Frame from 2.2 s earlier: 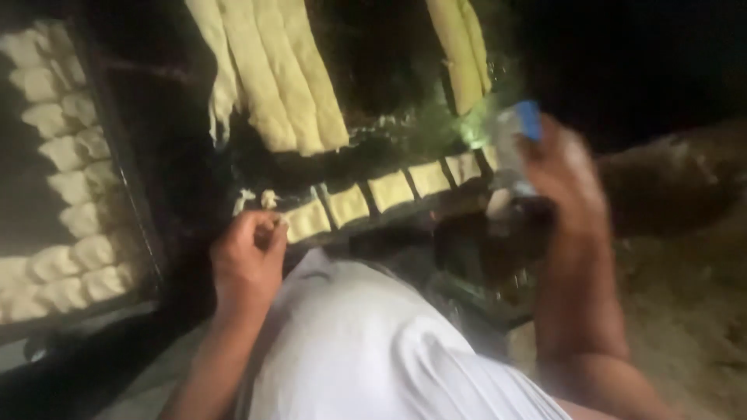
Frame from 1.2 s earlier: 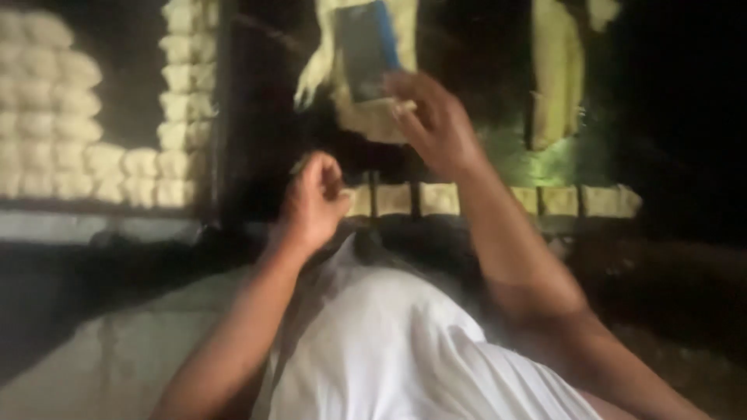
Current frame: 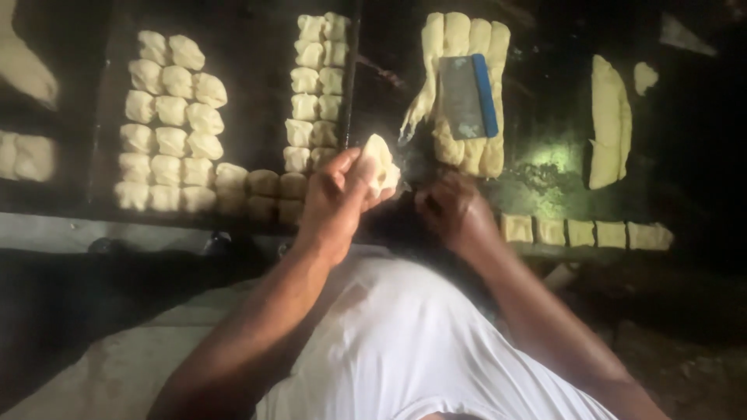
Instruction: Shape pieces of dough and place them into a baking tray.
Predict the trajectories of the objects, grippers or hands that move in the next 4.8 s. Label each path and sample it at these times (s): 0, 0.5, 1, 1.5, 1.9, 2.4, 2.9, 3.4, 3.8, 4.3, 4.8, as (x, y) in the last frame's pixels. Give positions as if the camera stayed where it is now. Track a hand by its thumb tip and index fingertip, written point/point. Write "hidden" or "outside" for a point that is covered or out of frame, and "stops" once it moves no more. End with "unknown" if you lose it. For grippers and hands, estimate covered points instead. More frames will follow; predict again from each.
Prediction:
square dough piece: (378, 165) (383, 169) (413, 190) (426, 211) (411, 186) (429, 193) (431, 190) (416, 186) (397, 189) (385, 193) (321, 183)
left hand: (371, 161)/(375, 150) (380, 171)/(387, 152) (398, 194)/(417, 176) (417, 203)/(429, 192) (407, 183)/(412, 172) (416, 184)/(422, 184) (434, 206)/(413, 210) (417, 197)/(427, 184) (392, 203)/(394, 192) (288, 189)/(247, 136) (156, 226)/(124, 196)
right hand: (423, 199)/(436, 183) (397, 238)/(384, 224) (424, 183)/(428, 171) (446, 176)/(438, 169) (464, 187)/(456, 168) (416, 225)/(428, 194) (438, 190)/(433, 167) (420, 221)/(427, 196) (407, 187)/(394, 165) (399, 185)/(390, 172) (325, 185)/(328, 166)

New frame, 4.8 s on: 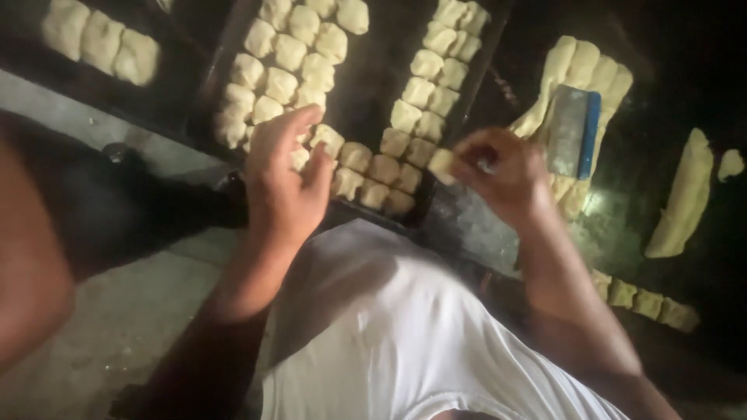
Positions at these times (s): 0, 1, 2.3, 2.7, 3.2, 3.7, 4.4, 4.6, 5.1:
square dough piece: (442, 165) hidden (393, 120) stops
square dough piece: (550, 247) (550, 247) (454, 153) (484, 184) (531, 212) (585, 224) (509, 210) (447, 200) (366, 131)
left hand: (322, 147)/(315, 108) (356, 126)/(355, 127) (446, 160)/(445, 135) (489, 204)/(496, 195) (522, 196)/(534, 208) (561, 231)/(541, 219) (497, 216)/(491, 201) (443, 217)/(427, 160) (335, 177)/(337, 156)
right hand: (455, 168)/(463, 151) (596, 205)/(591, 201) (503, 158)/(495, 152) (496, 174)/(515, 150) (522, 229)/(528, 213) (590, 224)/(591, 210) (516, 220)/(509, 205) (456, 192)/(453, 183) (360, 126)/(361, 116)

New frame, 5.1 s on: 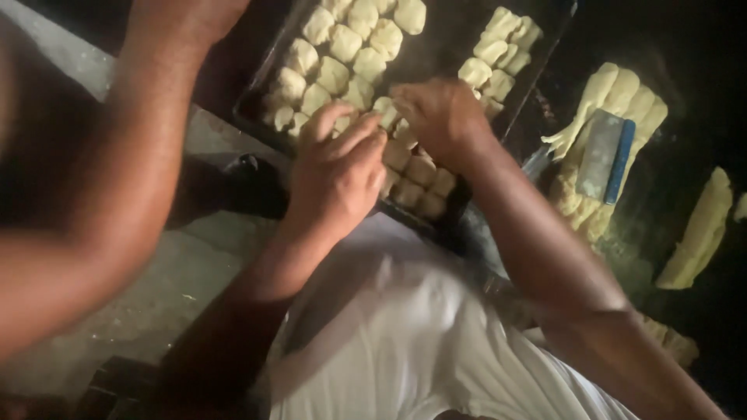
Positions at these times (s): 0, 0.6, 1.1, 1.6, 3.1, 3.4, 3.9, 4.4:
square dough piece: (405, 107) (383, 78) (364, 52) stops
square dough piece: (675, 281) (675, 281) (571, 249) (517, 114) (549, 173) (552, 179) (522, 181) (447, 139)
tiny dough scrap: hidden hidden hidden hidden (683, 245) (620, 146) stops
left hand: (371, 151)/(378, 128) (456, 126)/(453, 116) (537, 253)/(549, 223) (485, 134)/(489, 114) (515, 182)/(502, 180) (524, 181)/(515, 165) (516, 184)/(529, 170) (440, 152)/(436, 85)
right hand: (398, 101)/(399, 92) (664, 289)/(659, 277) (541, 259)/(552, 244) (540, 132)/(533, 127) (659, 260)/(648, 237) (551, 191)/(559, 158) (509, 213)/(531, 196) (451, 144)/(459, 135)

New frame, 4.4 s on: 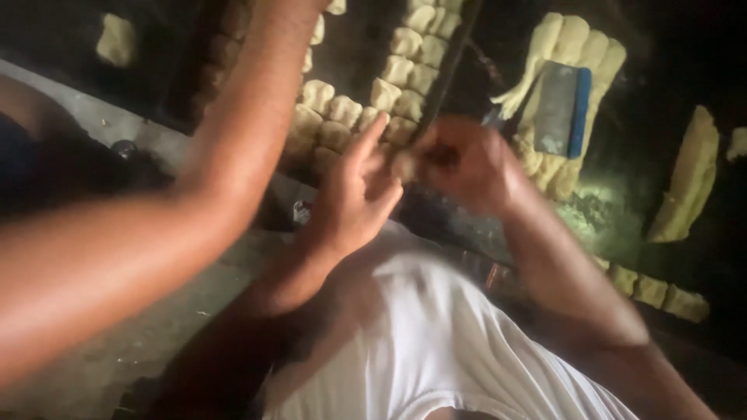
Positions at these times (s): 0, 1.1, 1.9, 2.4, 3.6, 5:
square dough piece: (404, 166) hidden (364, 84) stops
square dough piece: (601, 266) (601, 266) (493, 193) (380, 135) (504, 202) (375, 142)
tiny dough scrap: (557, 162) (557, 162) (596, 165) hidden hidden hidden
left hand: (399, 179)/(385, 115) (368, 92)/(382, 92) (483, 193)/(494, 178) (371, 137)/(378, 109) (499, 191)/(506, 179) (361, 175)/(331, 109)
right hand: (410, 168)/(417, 158) (661, 257)/(659, 242) (517, 190)/(516, 171) (536, 106)/(528, 91) (500, 230)/(503, 213) (395, 129)/(396, 123)

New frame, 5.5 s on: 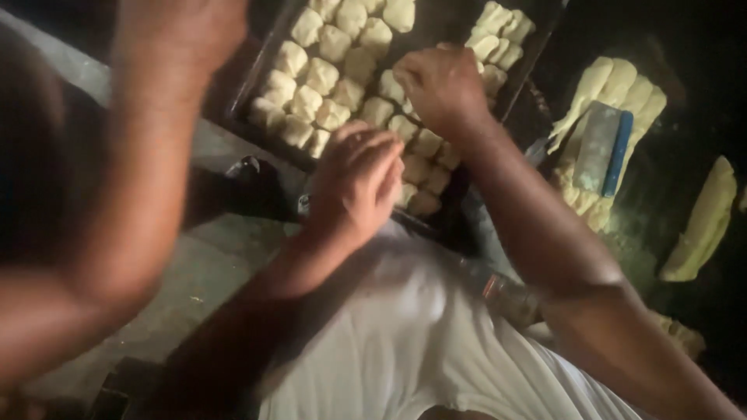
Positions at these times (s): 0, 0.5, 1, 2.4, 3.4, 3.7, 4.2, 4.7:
square dough piece: (397, 86) hidden hidden hidden (398, 60) stops
square dough piece: (668, 322) (668, 322) (668, 322) (438, 141) (522, 210) (543, 209) (555, 223) (524, 195)
left hand: (397, 162)/(396, 142) (388, 98)/(397, 97) (451, 88)/(463, 70) (456, 155)/(459, 121) (542, 201)/(551, 196) (567, 224)/(568, 215) (556, 238)/(576, 157) (534, 207)/(546, 190)
right hand: (398, 74)/(403, 74) (568, 187)/(565, 175) (735, 349)/(729, 328) (532, 158)/(530, 154) (538, 232)/(546, 235) (590, 210)/(595, 190) (581, 222)/(577, 206) (534, 229)/(539, 213)

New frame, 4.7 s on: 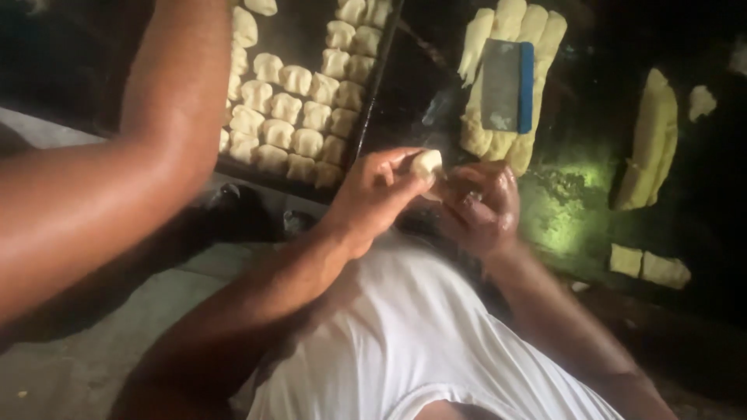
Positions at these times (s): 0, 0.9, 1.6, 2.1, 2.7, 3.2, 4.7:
square dough piece: (427, 168) (310, 92) (306, 65) (303, 40) stops
square dough piece: (626, 260) (626, 260) (626, 260) (615, 275) (388, 140) (380, 132) (450, 171)
thin ragged dough strip: (475, 44) (475, 44) (475, 44) (475, 44) (475, 44) (437, 54) (394, 116)
left hand: (429, 178)/(441, 159) (249, 130)/(237, 96) (300, 78)/(311, 47) (460, 196)/(475, 166) (379, 153)/(386, 132) (377, 146)/(383, 127) (440, 163)/(446, 157)
right hand: (444, 200)/(439, 182) (333, 84)/(331, 81) (569, 253)/(573, 232) (614, 287)/(623, 274) (450, 79)/(445, 61) (454, 82)/(451, 74) (452, 202)/(454, 183)

